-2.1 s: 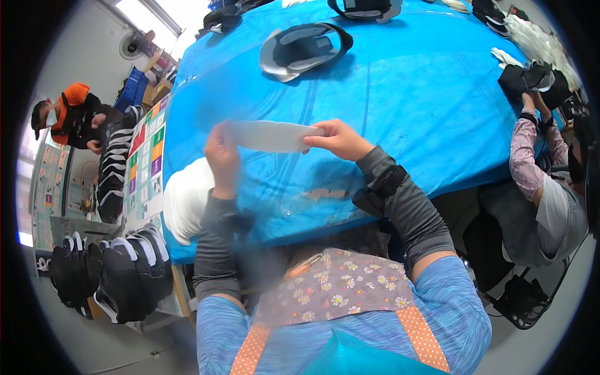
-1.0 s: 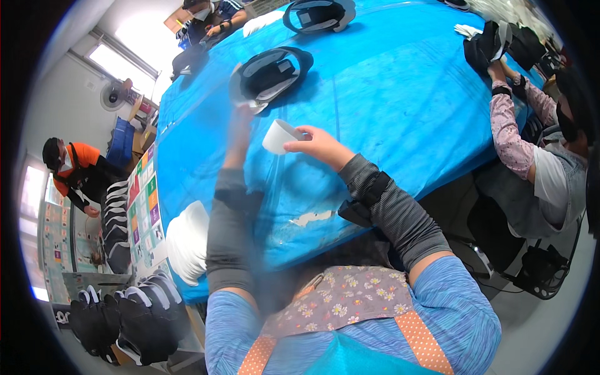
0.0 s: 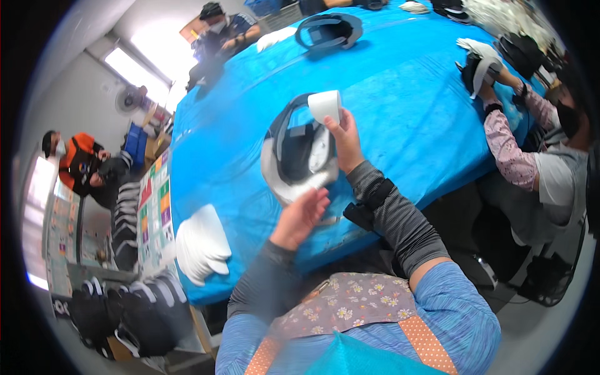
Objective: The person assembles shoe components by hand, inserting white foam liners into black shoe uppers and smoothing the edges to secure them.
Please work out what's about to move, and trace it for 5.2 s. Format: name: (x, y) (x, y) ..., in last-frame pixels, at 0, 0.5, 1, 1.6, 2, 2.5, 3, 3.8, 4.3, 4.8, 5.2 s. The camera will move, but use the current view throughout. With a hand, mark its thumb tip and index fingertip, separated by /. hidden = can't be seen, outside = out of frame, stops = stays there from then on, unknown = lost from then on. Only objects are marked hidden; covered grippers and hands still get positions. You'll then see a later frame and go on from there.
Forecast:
white foam liner: (324, 107) (285, 189) (291, 216) (248, 261) (242, 256) (234, 261) (234, 266) (234, 264) (236, 267) (238, 273) (240, 275)
black shoe upper with gray lining: (300, 153) (284, 229) (292, 244) (275, 261) (276, 258) (271, 261) (266, 264) (268, 264) (267, 266) (270, 268) (275, 266)
left hand: (310, 191)/(320, 190) (242, 318)/(261, 301) (256, 194)/(268, 184) (216, 250)/(224, 229) (223, 253)/(229, 231) (221, 262)/(228, 238) (222, 264)/(230, 237) (224, 266)/(231, 237) (230, 267)/(225, 242) (236, 259)/(228, 246) (228, 253)/(225, 244)
right hand: (327, 116)/(332, 106) (301, 198)/(282, 169) (316, 235)/(293, 187) (278, 286)/(273, 240) (270, 275)/(268, 236) (265, 278)/(255, 242) (268, 283)/(253, 245) (266, 282)/(254, 241) (263, 281)/(250, 242) (259, 284)/(245, 246) (257, 281)/(249, 250)

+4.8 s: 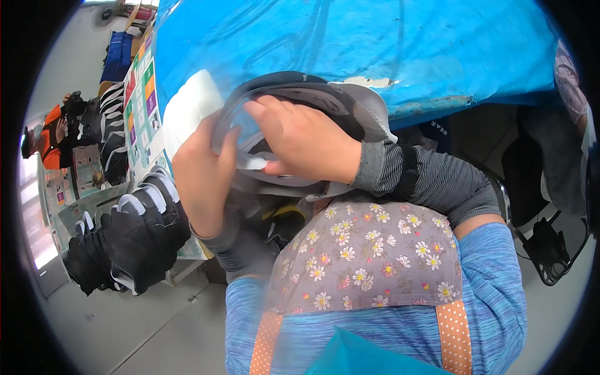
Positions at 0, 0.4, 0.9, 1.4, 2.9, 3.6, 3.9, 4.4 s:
black shoe upper with gray lining: (298, 136) (302, 135) (304, 131) (298, 123) (318, 125) (318, 129) (320, 140) (331, 134)
left hand: (236, 130)/(224, 113) (225, 123)/(220, 110) (231, 104)/(231, 93) (225, 100)/(225, 91) (208, 106)/(215, 73) (250, 104)/(239, 74) (254, 109)/(258, 73) (269, 86)/(263, 77)
right hand: (270, 165)/(250, 107) (268, 160)/(257, 114) (265, 155)/(259, 111) (264, 170)/(251, 152) (258, 64)/(249, 59) (284, 60)/(280, 55) (297, 66)/(293, 58) (311, 59)/(309, 53)

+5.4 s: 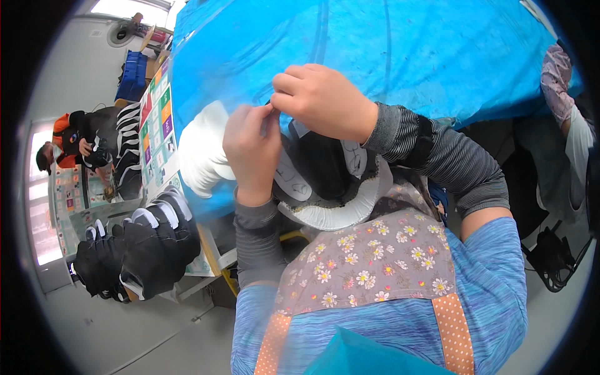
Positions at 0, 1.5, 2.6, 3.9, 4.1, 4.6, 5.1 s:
black shoe upper with gray lining: (326, 164) (326, 164) (302, 158) stops
left hand: (274, 113)/(269, 110) (275, 119)/(267, 113) (276, 122)/(270, 117) (271, 138)/(265, 134) (272, 143)/(264, 137) (282, 141)/(260, 125) (269, 140)/(257, 130)
right hand: (289, 105)/(288, 103) (296, 107)/(295, 103) (319, 104)/(326, 98) (341, 106)/(348, 103) (343, 106)/(348, 102) (331, 111)/(321, 89) (334, 106)/(339, 97)

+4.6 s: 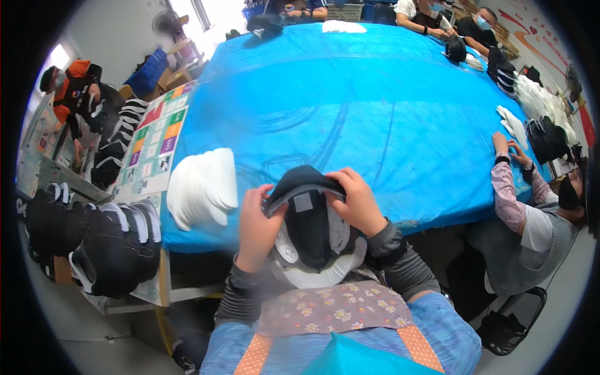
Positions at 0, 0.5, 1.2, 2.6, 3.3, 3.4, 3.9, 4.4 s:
black shoe upper with gray lining: (311, 225) (311, 222) (283, 191) (82, 276) (100, 264) (100, 258) (104, 262) (105, 265)
left hand: (283, 206)/(270, 186) (275, 201)/(271, 190) (280, 204)/(262, 182) (114, 268)/(94, 274) (65, 264)/(60, 247) (64, 262)/(59, 243) (68, 276)/(64, 260) (180, 247)/(163, 239)
right hand: (329, 196)/(329, 177) (333, 193)/(340, 187) (286, 207)/(300, 206) (74, 269)/(67, 263) (78, 244)/(79, 234) (79, 242)/(79, 236) (116, 271)/(111, 246) (262, 192)/(272, 195)

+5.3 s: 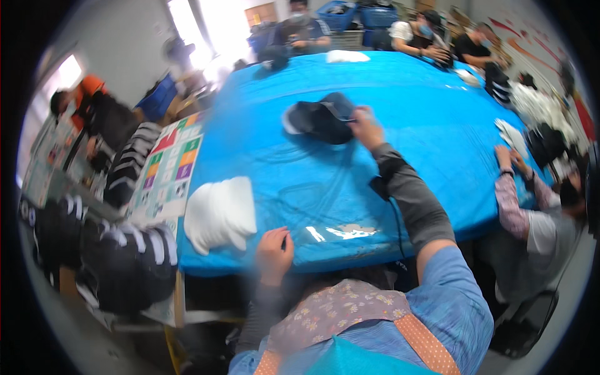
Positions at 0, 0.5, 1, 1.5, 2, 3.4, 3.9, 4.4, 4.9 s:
black shoe upper with gray lining: (322, 119) (452, 126) (475, 150) stops
black shoe upper with white label: hidden hidden hidden hidden hidden (391, 86) (391, 86) (428, 118) (432, 124)
left hand: (286, 236)/(285, 234) (291, 237)/(290, 234) (292, 235)/(290, 234) (296, 231)/(293, 232) (298, 231)/(295, 233) (286, 236)/(286, 233) stops
right hand: (350, 123)/(353, 117) (464, 131)/(467, 132) (444, 131)/(442, 129) (371, 149)/(378, 158) (377, 147)/(380, 155) (363, 165)/(365, 171) (419, 135)/(423, 137) (439, 130)/(455, 125) (423, 127)/(433, 126)

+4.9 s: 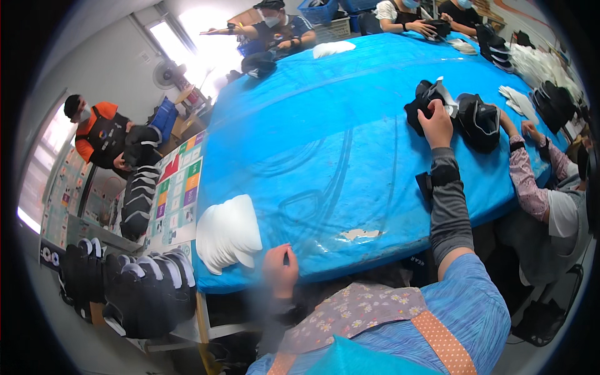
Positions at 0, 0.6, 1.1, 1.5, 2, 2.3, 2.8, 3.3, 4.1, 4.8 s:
black shoe upper with white label: (429, 107) (323, 222) (334, 229) (338, 223) (334, 220) (333, 221) (335, 223) (317, 211) (317, 219) (317, 219)
left hand: (289, 249)/(289, 248) (292, 251)/(289, 245) (310, 264)/(295, 242) (321, 271)/(329, 255) (331, 265)/(327, 246) (331, 262)/(329, 248) (324, 253)/(305, 231) (303, 254)/(288, 229) (250, 239)/(229, 230) (249, 241)/(230, 232)
right hand: (420, 112)/(431, 108) (312, 281)/(313, 273) (360, 266)/(366, 241) (361, 255)/(360, 249) (355, 262)/(358, 246) (362, 254)/(360, 250) (366, 251)/(366, 245) (376, 236)/(375, 224) (413, 205)/(392, 204) (408, 217)/(409, 226)

